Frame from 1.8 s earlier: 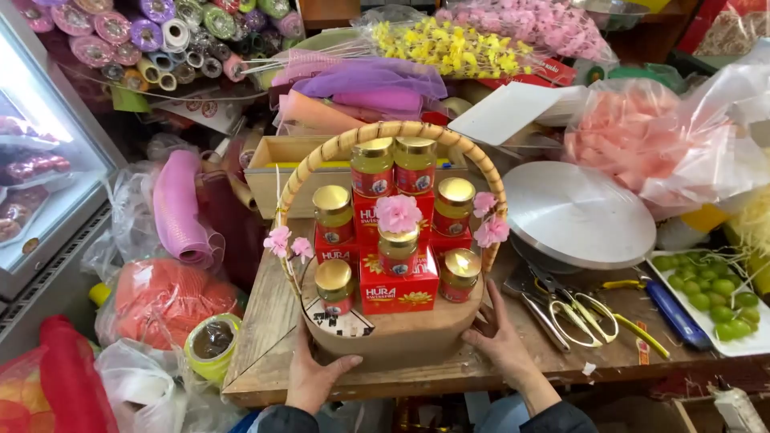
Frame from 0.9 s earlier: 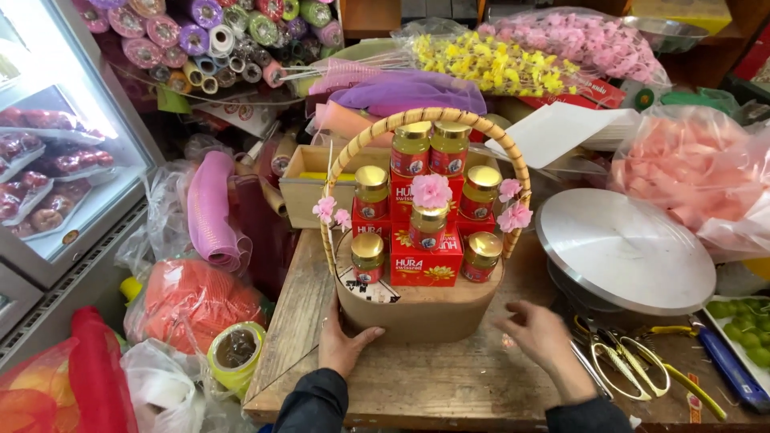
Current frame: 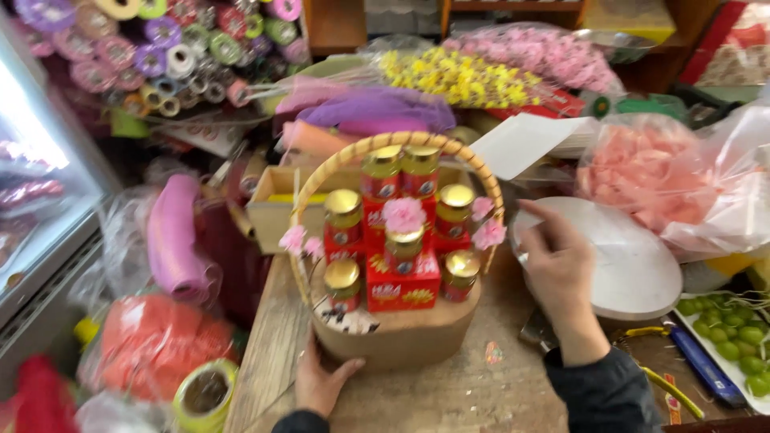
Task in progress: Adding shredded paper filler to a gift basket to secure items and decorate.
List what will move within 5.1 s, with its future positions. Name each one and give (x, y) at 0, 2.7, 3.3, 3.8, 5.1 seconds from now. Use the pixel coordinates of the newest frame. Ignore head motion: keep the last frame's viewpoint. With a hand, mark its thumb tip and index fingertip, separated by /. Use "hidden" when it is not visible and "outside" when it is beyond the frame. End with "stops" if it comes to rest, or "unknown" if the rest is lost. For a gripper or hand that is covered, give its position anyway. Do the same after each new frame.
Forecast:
right hand: (515, 226)/(517, 205) outside outside outside outside

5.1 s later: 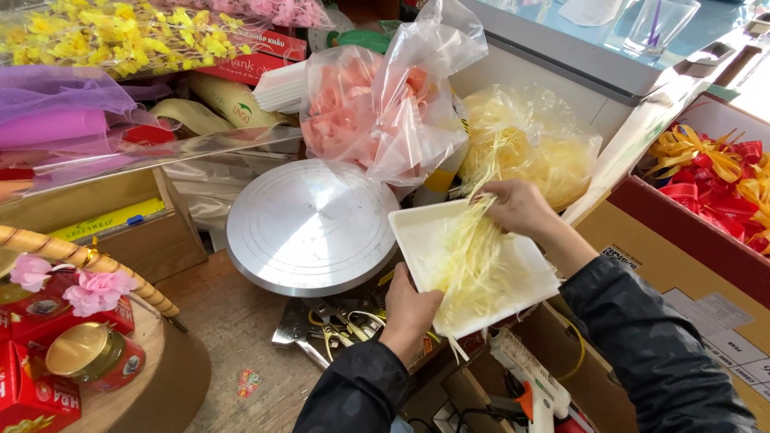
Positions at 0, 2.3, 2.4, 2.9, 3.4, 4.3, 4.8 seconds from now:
white foam tray: (474, 262) (449, 275) (448, 274) (431, 275) (409, 310) (383, 363) (371, 376)
bunch of pale yellow shredded paper: (469, 262) (452, 277) (450, 272) (436, 286) (425, 317) (397, 399) (381, 404)
left hand: (444, 299)/(414, 264) (419, 318)/(399, 290) (414, 318)/(395, 291) (409, 327)/(383, 298) (394, 365)/(364, 339) outside/(336, 412) unknown
right hand: (484, 214)/(474, 200) (534, 127)/(531, 126) (530, 107)/(526, 107) (503, 164)/(505, 132) (504, 206)/(505, 226) (411, 377)/(367, 362) (458, 238)/(452, 206)

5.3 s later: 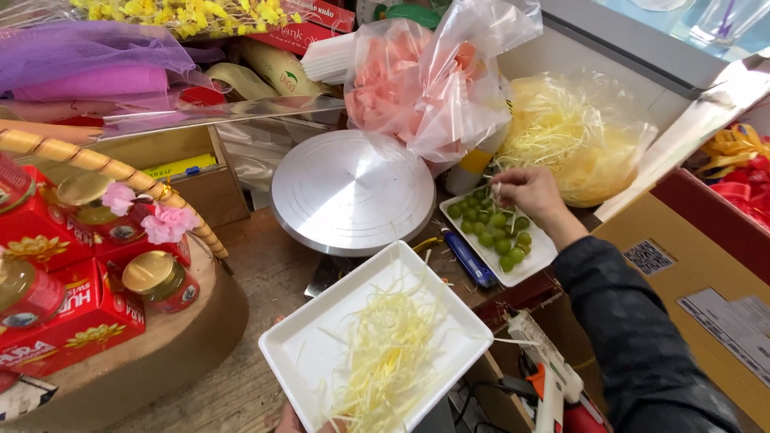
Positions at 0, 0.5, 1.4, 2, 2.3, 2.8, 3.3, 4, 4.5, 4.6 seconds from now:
white foam tray: (375, 343) (354, 371) outside outside outside outside outside outside stops
bunch of pale yellow shredded paper: (385, 358) (339, 422) outside outside outside outside outside outside outside outside
left hand: (357, 404)/(324, 387) outside/(294, 410) outside outside outside outside outside outside outside outside
right hand: (494, 188)/(491, 180) outside/(311, 364) outside outside outside outside outside outside outside outside

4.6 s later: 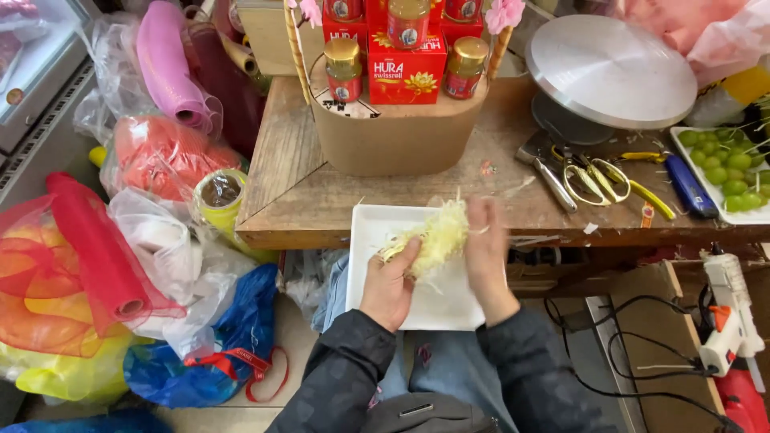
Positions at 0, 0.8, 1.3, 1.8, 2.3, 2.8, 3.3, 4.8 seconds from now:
bunch of pale yellow shredded paper: (436, 237) (411, 260) (422, 234) (431, 226) (393, 221) (445, 198) (410, 230) (419, 217)
left hand: (419, 242)/(412, 234) (388, 228)/(417, 221) (399, 217)/(428, 206) (428, 217)/(443, 215) (358, 192)/(381, 179) (394, 213)/(446, 208) (368, 224)/(418, 217) (417, 204)/(438, 212)
right hand: (476, 201)/(470, 202) (400, 261)/(404, 259) (436, 255)/(453, 224) (419, 223)/(434, 193) (373, 291)/(368, 214) (443, 196)/(436, 215) (388, 255)/(399, 210) (427, 204)/(428, 203)

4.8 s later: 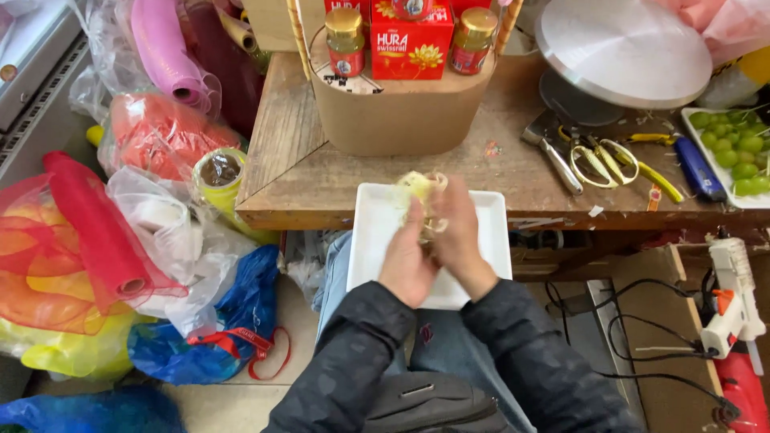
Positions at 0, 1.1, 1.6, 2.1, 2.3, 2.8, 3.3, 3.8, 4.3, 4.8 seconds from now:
bunch of pale yellow shredded paper: (421, 198) (415, 230) (419, 239) (418, 242) (419, 222) (418, 226) (414, 213) (347, 165) (423, 125) (418, 56)
left hand: (420, 185)/(441, 193) (417, 214)/(406, 203) (418, 244)/(405, 219) (414, 263)/(412, 214) (378, 240)/(407, 202) (397, 240)/(400, 206) (348, 223)/(350, 198) (323, 169)/(306, 139) (399, 134)/(385, 91) (361, 66)/(390, 35)
right hand: (430, 185)/(431, 184) (416, 236)/(399, 189) (440, 241)/(417, 215) (428, 254)/(421, 237) (443, 229)/(436, 208) (435, 241)/(428, 208) (484, 214)/(477, 193) (462, 238)/(450, 226) (532, 152)/(497, 108) (465, 72)/(456, 40)

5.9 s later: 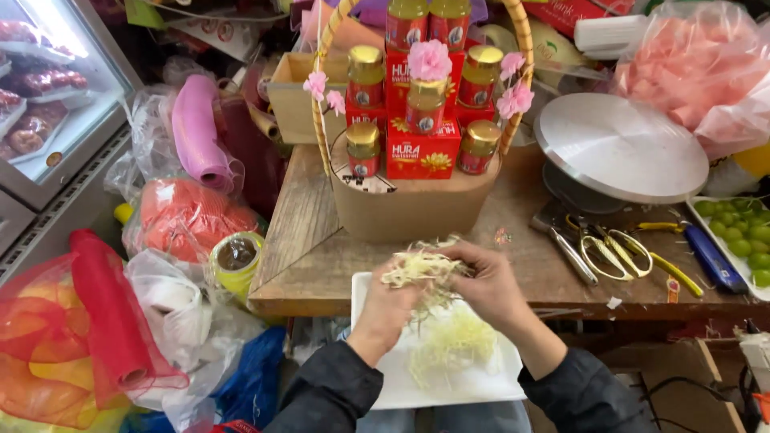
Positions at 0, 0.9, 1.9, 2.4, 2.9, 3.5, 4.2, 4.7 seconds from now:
bunch of pale yellow shredded paper: (421, 272) (419, 274) (438, 242) (430, 251) (428, 247) (430, 240) (418, 178) (420, 178)
left hand: (437, 283)/(432, 258) (389, 280)/(386, 259) (428, 247)/(409, 219) (392, 263)/(397, 229) (397, 253)/(403, 221) (376, 262)/(373, 237) (337, 177)/(340, 168) (327, 169)/(329, 162)
right hand: (438, 279)/(431, 248) (464, 276)/(463, 239) (462, 234)/(461, 222) (478, 238)/(470, 232) (471, 234)/(468, 235) (475, 211)/(474, 206) (494, 175)/(482, 158) (504, 173)/(500, 163)

